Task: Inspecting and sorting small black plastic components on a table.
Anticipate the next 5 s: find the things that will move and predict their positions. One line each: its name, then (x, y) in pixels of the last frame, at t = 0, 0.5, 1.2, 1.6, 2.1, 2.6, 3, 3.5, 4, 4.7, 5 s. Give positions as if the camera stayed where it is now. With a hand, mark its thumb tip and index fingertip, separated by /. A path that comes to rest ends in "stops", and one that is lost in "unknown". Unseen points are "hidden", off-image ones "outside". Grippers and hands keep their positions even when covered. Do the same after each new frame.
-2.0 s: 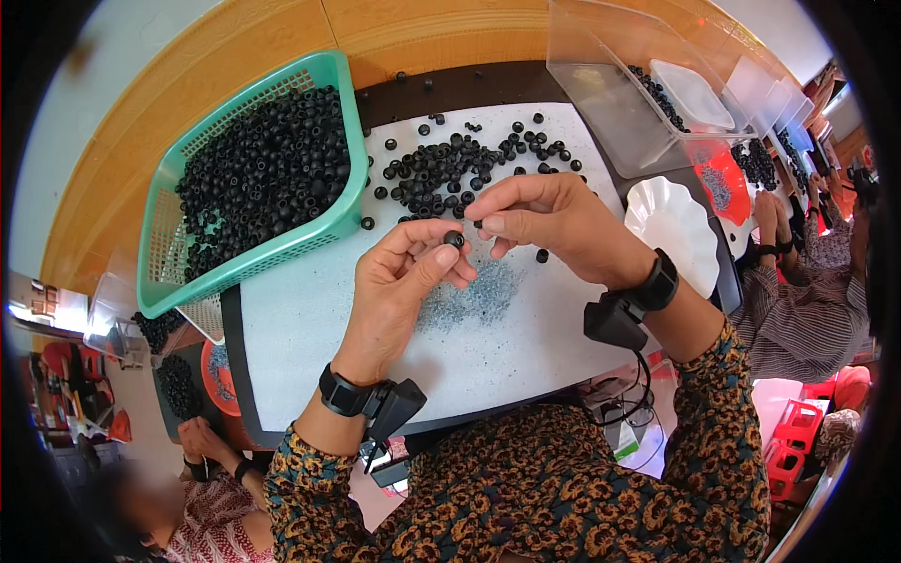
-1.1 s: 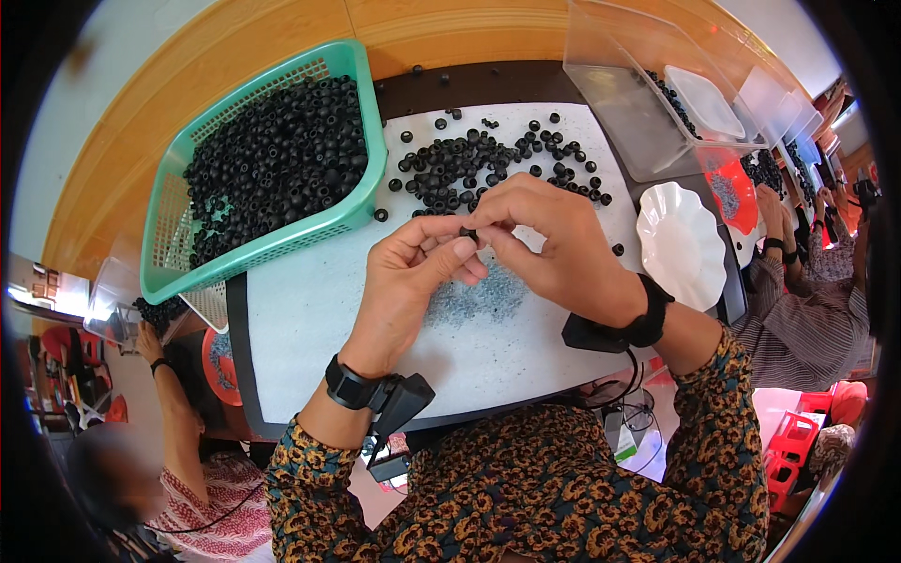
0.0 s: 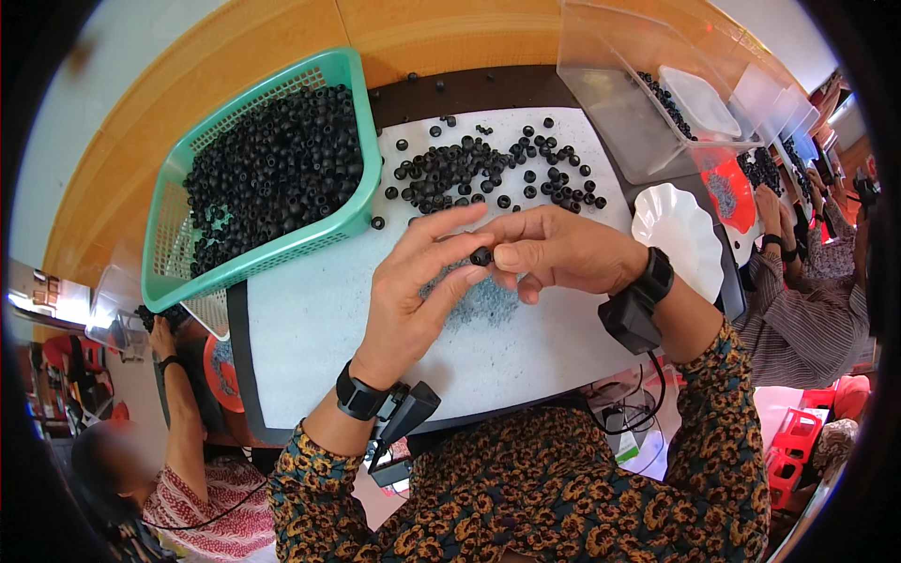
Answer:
round black plastic cap: hidden hidden hidden (495, 177) (484, 227) (472, 249) (462, 246) (467, 248) (472, 245) (454, 235) (421, 220)
left hand: (475, 273)/(489, 239) (474, 271)/(484, 230) (456, 245)/(447, 202) (457, 246)/(451, 207) (461, 246)/(469, 219) (455, 250)/(471, 234) (447, 254)/(466, 232) (457, 261)/(462, 230) (464, 263)/(463, 225) (437, 244)/(455, 222) (405, 229)/(425, 204)
right hand: (496, 249)/(485, 258) (492, 253)/(472, 265) (529, 134)/(517, 128) (508, 182)/(494, 173) (499, 243)/(486, 218) (490, 261)/(473, 237) (491, 256)/(479, 240) (495, 254)/(480, 239) (489, 266)/(484, 238) (487, 251)/(483, 231) (546, 199)/(543, 193)

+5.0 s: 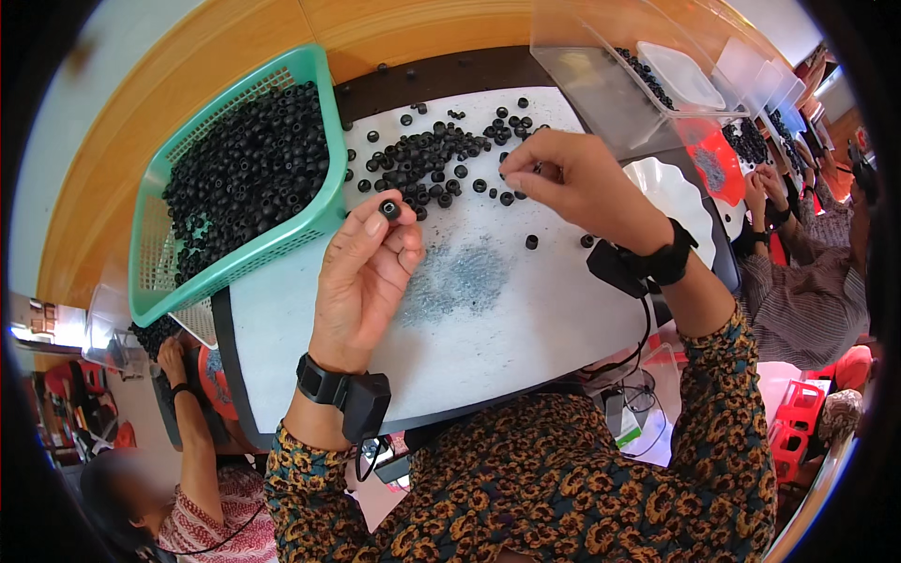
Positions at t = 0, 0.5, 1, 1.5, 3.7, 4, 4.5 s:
round black plastic cap: (390, 210) (403, 216) (420, 223) (425, 225) (650, 12) hidden hidden
left hand: (374, 220)/(394, 194) (381, 222)/(404, 199) (397, 226)/(423, 207) (404, 228)/(430, 211) (424, 235)/(410, 185) (410, 228)/(407, 191) (421, 231)/(422, 195)
right hand: (520, 179)/(516, 173) (494, 205)/(499, 193) (466, 218)/(437, 211) (470, 214)/(442, 203) (662, 24)/(632, 31) (545, 88)/(536, 92) (507, 158)/(497, 152)

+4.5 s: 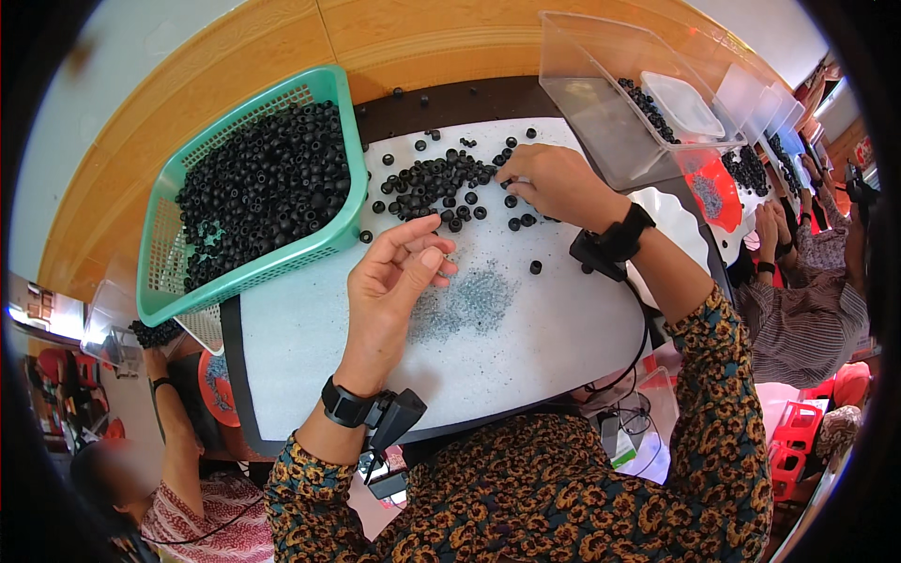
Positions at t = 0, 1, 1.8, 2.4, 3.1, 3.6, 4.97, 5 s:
round black plastic cap: (507, 183) (445, 242) (421, 239) (433, 241) (458, 258) (467, 268) (444, 243) (441, 244)
left hand: (436, 252)/(437, 219) (448, 263)/(441, 241) (426, 252)/(415, 236) (434, 256)/(430, 236) (456, 274)/(458, 250) (467, 281)/(470, 258) (440, 257)/(442, 236) (439, 257)/(441, 236)
right hand: (515, 186)/(505, 180) (465, 247)/(446, 233) (513, 264)/(508, 259) (499, 260)/(490, 259) (478, 258)/(471, 251) (488, 199)/(490, 200) (482, 194)/(480, 187) (479, 200)/(479, 194)

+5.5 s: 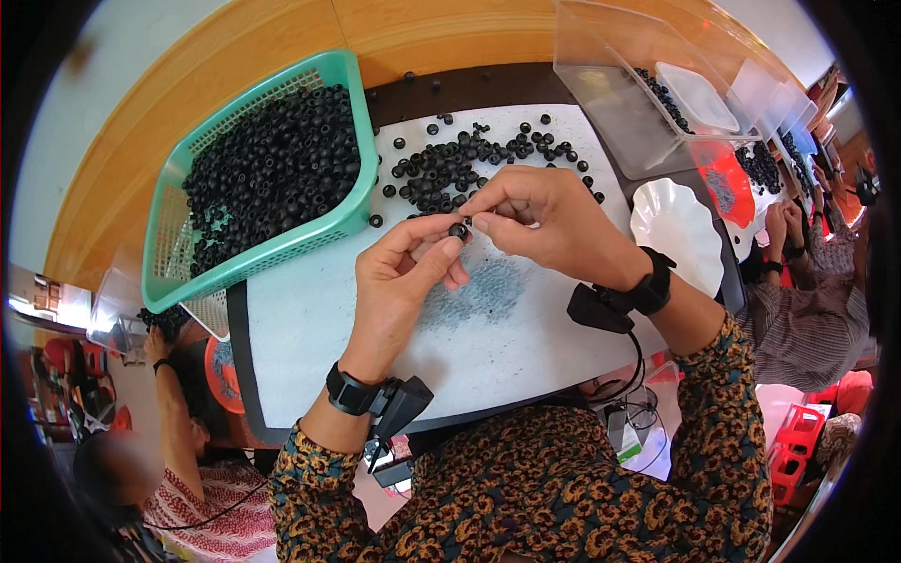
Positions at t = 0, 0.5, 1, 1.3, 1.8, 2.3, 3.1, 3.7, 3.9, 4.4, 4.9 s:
round black plastic cap: (458, 231) (461, 235) (461, 233) (461, 234) (462, 235) (467, 237) (468, 238) (474, 248) (473, 253) (653, 33) hidden
right hand: (488, 225)/(475, 213) (488, 234)/(481, 224) (476, 227)/(475, 228) (486, 214)/(481, 221) (477, 231)/(478, 234) (486, 224)/(486, 232) (481, 230)/(485, 235) (489, 232)/(477, 263) (483, 238)/(472, 267) (675, 30)/(636, 25) (491, 175)/(497, 171)

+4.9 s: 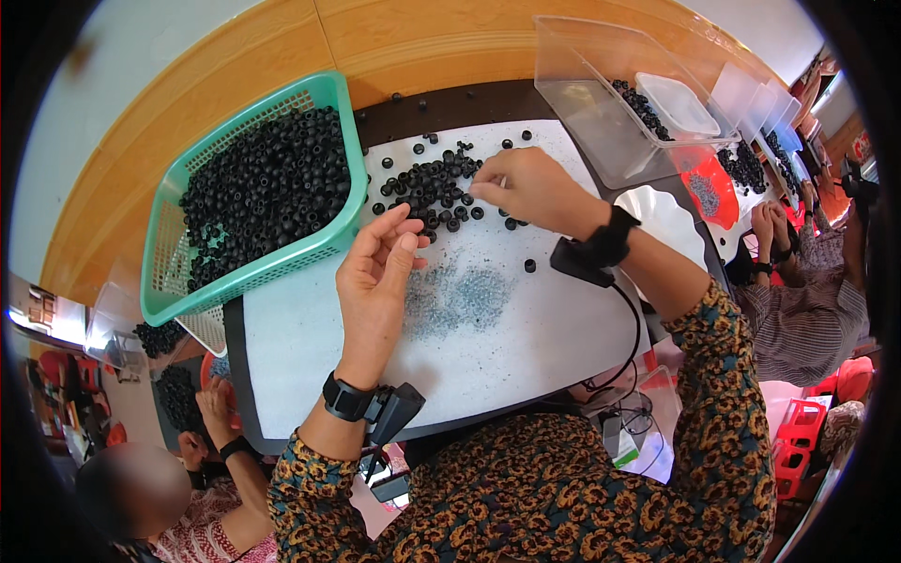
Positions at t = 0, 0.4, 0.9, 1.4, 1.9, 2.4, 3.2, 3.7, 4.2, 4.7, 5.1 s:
round black plastic cap: hidden hidden (454, 251) (425, 239) (410, 231) (434, 240) (444, 245) (445, 245) (448, 243) stops
left hand: (412, 237)/(409, 208) (425, 245)/(427, 223) (451, 269)/(450, 238) (429, 253)/(419, 230) (406, 237)/(403, 221) (431, 251)/(433, 227) (436, 250)/(448, 237) (436, 251)/(448, 235) (431, 249)/(453, 231) (453, 259)/(456, 233) (457, 264)/(456, 238)
right hand: (476, 191)/(482, 187) (469, 200)/(482, 206) (463, 237)/(471, 273) (435, 216)/(456, 257) (467, 252)/(462, 247) (464, 240)/(459, 230) (460, 241)/(457, 243) (461, 239)/(452, 233) (470, 231)/(457, 225) (470, 235)/(463, 225) (470, 246)/(465, 234)

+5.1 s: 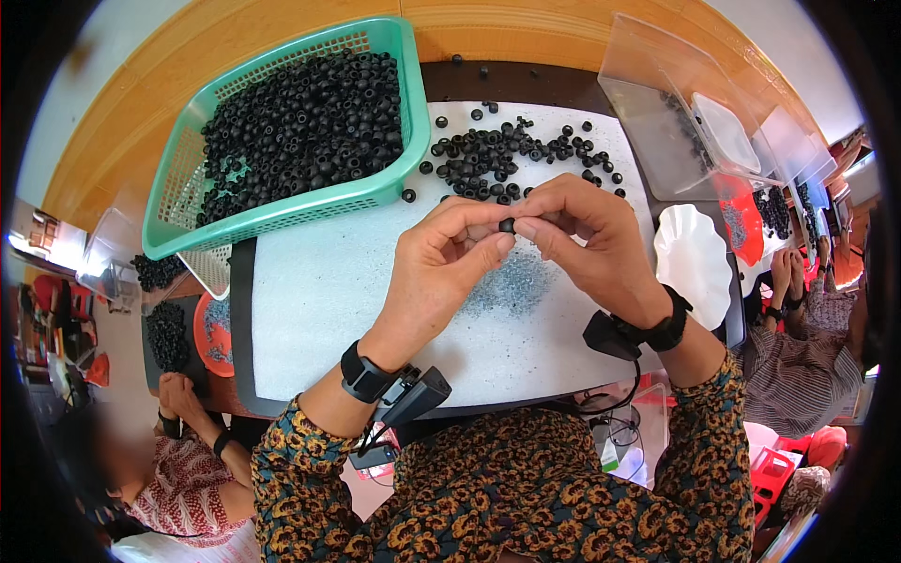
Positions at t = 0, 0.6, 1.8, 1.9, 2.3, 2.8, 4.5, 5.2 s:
left hand: (508, 244)/(511, 217) (497, 237)/(501, 214) (493, 231)/(502, 210) (493, 231)/(502, 210) (496, 235)/(505, 210) (502, 245)/(507, 214) (483, 223)/(481, 182) (495, 232)/(498, 202)
right hand: (528, 228)/(523, 215) (532, 253)/(521, 235) (534, 211)/(516, 202) (530, 217)/(516, 204) (524, 231)/(525, 219) (526, 221)/(527, 209) (541, 157)/(536, 144) (529, 219)/(516, 203)

